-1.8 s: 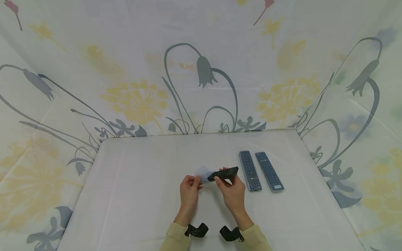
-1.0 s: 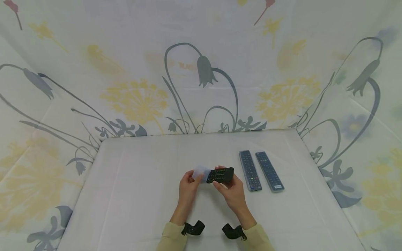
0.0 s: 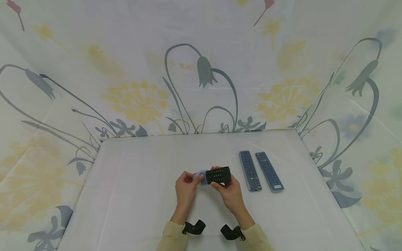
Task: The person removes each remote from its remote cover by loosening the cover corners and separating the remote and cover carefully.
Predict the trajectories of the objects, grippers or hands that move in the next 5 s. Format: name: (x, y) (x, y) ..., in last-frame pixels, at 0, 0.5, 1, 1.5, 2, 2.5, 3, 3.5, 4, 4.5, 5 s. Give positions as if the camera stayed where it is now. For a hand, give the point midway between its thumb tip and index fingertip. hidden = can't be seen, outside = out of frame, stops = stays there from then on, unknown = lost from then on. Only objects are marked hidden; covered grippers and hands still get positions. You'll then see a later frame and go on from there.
right hand: (215, 175) (217, 173) (218, 172) (219, 172) (220, 171) (222, 170) (223, 171) (221, 171) (222, 171) (224, 170) (226, 170)

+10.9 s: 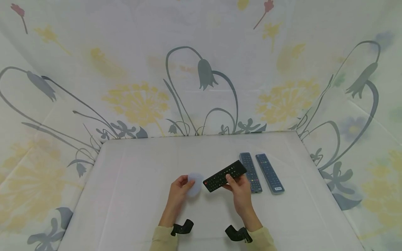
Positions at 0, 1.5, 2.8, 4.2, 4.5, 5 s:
black remote control: (225, 176) (201, 191) (190, 191) stops
translucent pale blue remote cover: (195, 184) (180, 186) stops
left hand: (195, 179) (178, 181) stops
right hand: (228, 172) (207, 184) (199, 186) (222, 173) (234, 169) (250, 170)

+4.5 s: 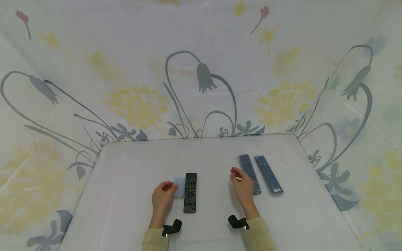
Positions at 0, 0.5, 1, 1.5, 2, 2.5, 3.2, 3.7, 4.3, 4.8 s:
remote in blue silicone cover: (250, 172) (250, 172) (248, 172) (249, 171) (251, 171) (252, 171) (248, 173) (239, 175) (225, 179) (215, 184)
left hand: (177, 184) (176, 184) (173, 183) (171, 182) (172, 180) (173, 178) (176, 178) (182, 175) (192, 172) (197, 172)
right hand: (233, 170) (249, 172) (249, 176) (248, 178) (253, 178) (257, 177) (258, 178) (249, 178) (236, 182) (227, 187)

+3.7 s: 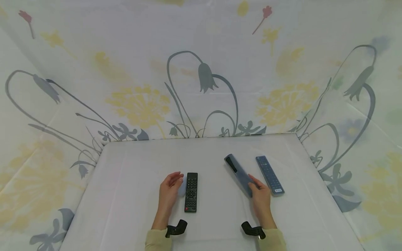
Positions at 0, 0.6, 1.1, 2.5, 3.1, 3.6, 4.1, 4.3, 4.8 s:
remote in blue silicone cover: (240, 175) (226, 179) (216, 184) (210, 184) (211, 185) (212, 185) stops
left hand: (183, 174) (193, 172) (198, 172) (202, 170) (208, 172) (214, 175) stops
right hand: (250, 178) (237, 182) (228, 187) (221, 189) (222, 179) (218, 178) (219, 176) stops

